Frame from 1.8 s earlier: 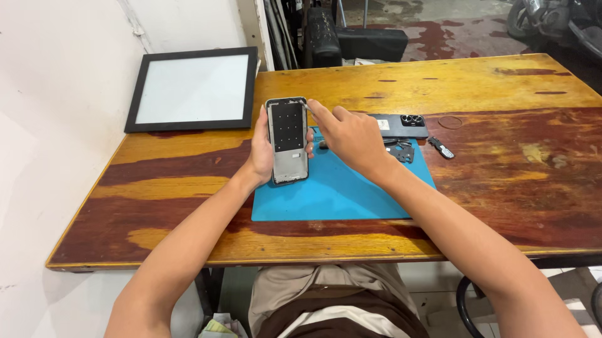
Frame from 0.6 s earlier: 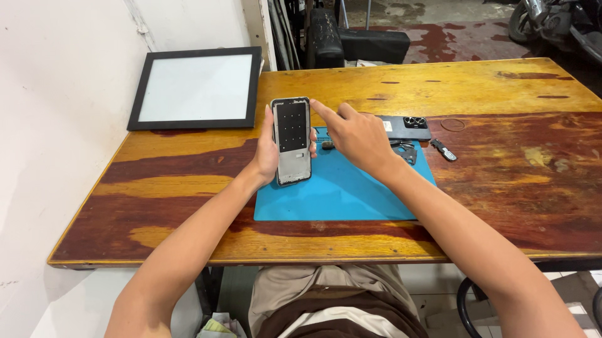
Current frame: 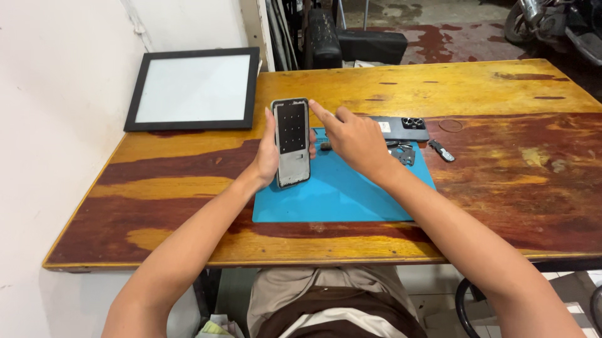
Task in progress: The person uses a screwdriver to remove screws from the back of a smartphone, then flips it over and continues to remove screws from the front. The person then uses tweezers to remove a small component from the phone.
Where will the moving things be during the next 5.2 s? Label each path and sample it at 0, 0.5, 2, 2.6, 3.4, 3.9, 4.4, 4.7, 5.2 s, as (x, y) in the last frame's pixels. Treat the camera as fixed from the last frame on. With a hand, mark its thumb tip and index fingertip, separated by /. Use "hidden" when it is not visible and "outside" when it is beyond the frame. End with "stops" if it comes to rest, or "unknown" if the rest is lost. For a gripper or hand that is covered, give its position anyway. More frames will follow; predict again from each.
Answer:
left hand: (263, 109)/(311, 129) (266, 112)/(310, 131) (269, 111)/(316, 133) (268, 109)/(315, 120) (263, 109)/(309, 113) (266, 109)/(304, 118) (269, 110)/(304, 118) (273, 110)/(306, 122) (270, 109)/(304, 124)
right hand: (329, 126)/(311, 100) (327, 125)/(313, 101) (328, 127)/(317, 104) (327, 128)/(317, 106) (321, 142)/(310, 122) (322, 149)/(306, 130) (322, 151)/(306, 134) (323, 160)/(310, 141) (324, 171)/(311, 153)

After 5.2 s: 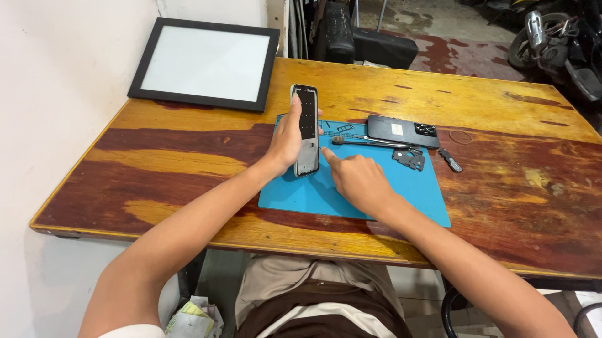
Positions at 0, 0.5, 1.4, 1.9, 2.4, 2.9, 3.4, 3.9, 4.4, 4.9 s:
smartphone frame without screen: (306, 130) (303, 128) (305, 127) (310, 130) (309, 131) (319, 136) (321, 139) (323, 139) (320, 137) (319, 136)
silver precision screwdriver: hidden hidden hidden (353, 165) (357, 152) (366, 122) (366, 125) (367, 125) (359, 133) (354, 142)
left hand: (293, 98)/(321, 117) (290, 95)/(318, 116) (294, 94)/(320, 114) (301, 99)/(325, 115) (296, 97)/(325, 119) (308, 105)/(333, 91) (309, 106)/(336, 94) (316, 109)/(336, 95) (318, 107)/(337, 125) (314, 105)/(332, 122)
right hand: (336, 168)/(325, 148) (335, 174)/(323, 156) (334, 183)/(322, 166) (343, 171)/(330, 160) (349, 149)/(339, 153) (356, 121)/(353, 101) (356, 119)/(351, 100) (359, 120)/(354, 101) (354, 133)/(347, 112) (350, 141)/(340, 120)

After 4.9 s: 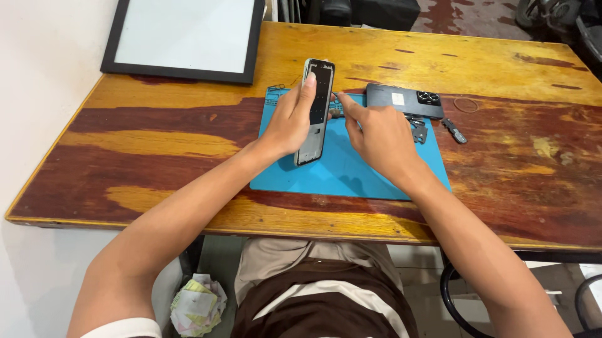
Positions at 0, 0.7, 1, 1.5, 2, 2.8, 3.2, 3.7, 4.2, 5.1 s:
silver precision screwdriver: (354, 118) (350, 134) (348, 136) (345, 159) (350, 152) (352, 151) (353, 150) (352, 151) (350, 151) (336, 154)
left hand: (309, 78)/(329, 96) (309, 77)/(327, 98) (304, 73)/(325, 91) (306, 72)/(328, 93) (309, 82)/(337, 96) (314, 93)/(343, 98) (314, 94)/(343, 95) stops
right hand: (349, 117)/(338, 93) (345, 128)/(332, 110) (342, 132)/(330, 118) (340, 161)/(325, 152) (342, 160)/(328, 153) (344, 160)/(331, 155) (345, 158)/(332, 154) (345, 159)/(332, 156) (341, 160)/(333, 156) (321, 164)/(345, 163)

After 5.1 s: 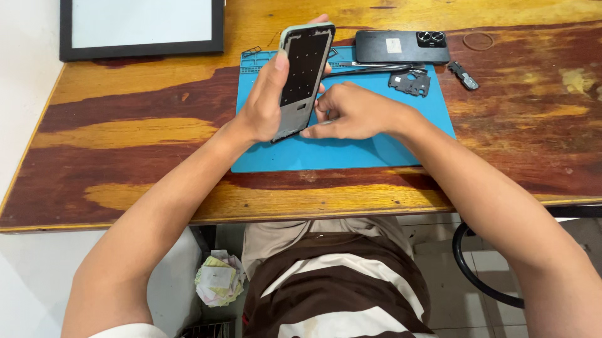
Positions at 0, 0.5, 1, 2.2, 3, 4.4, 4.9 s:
silver precision screwdriver: (325, 123) (312, 132) (313, 128) (348, 65) (350, 61) (311, 131) (311, 132)
left hand: (279, 58)/(324, 51) (269, 53)/(317, 50) (265, 43)/(318, 46) (278, 50)/(326, 54) (277, 49)/(323, 36) (261, 37)/(319, 47) (266, 44)/(317, 48)
right hand: (309, 136)/(337, 132) (291, 143)/(325, 143) (291, 138)/(327, 137) (320, 46)/(339, 77) (326, 44)/(331, 70) (292, 142)/(315, 140) (291, 144)/(310, 138)

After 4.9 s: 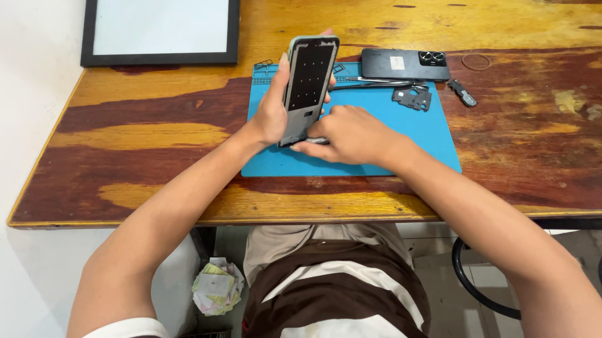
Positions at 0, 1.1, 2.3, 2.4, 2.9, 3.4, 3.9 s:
silver precision screwdriver: (318, 141) (349, 70) (359, 67) (358, 67) (361, 67) (360, 65) (363, 61)
left hand: (280, 59)/(327, 63) (291, 63)/(335, 68) (280, 55)/(322, 39) (282, 56)/(323, 38) (282, 55)/(320, 37) (287, 58)/(326, 52) (307, 67)/(325, 36)
right hand: (299, 151)/(316, 147) (327, 67)/(347, 76) (337, 57)/(360, 77) (337, 58)/(359, 77) (340, 55)/(361, 77) (346, 52)/(362, 77) (350, 61)/(361, 53)

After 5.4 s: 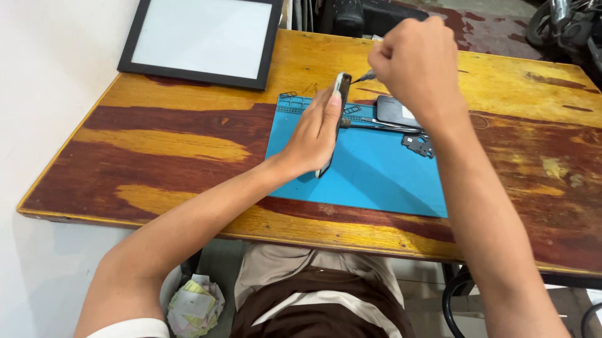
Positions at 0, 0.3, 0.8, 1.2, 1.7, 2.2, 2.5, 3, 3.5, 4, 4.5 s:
smartphone frame without screen: (334, 125) (335, 125) (333, 124) (334, 126) (319, 118) (320, 120) stops
silver precision screwdriver: (370, 75) (362, 85) (351, 119) (345, 145) (386, 85) (370, 92) (359, 103) (356, 105) (355, 106) (371, 103) (368, 104)
left hand: (335, 97)/(345, 98) (335, 97)/(345, 82) (330, 93)/(342, 102) (332, 95)/(344, 107) (309, 84)/(334, 99) (309, 83)/(333, 101) (308, 83)/(333, 95) (309, 84)/(333, 93) (309, 86)/(328, 91) (318, 90)/(327, 86) (317, 89)/(332, 93)
right hand: (383, 48)/(391, 59) (368, 59)/(375, 55) (355, 96)/(362, 95) (346, 132)/(359, 130) (379, 88)/(384, 93) (361, 89)/(352, 75) (347, 96)/(343, 77) (346, 98)/(341, 80) (344, 98)/(339, 81) (360, 94)/(345, 102) (357, 95)/(344, 108)

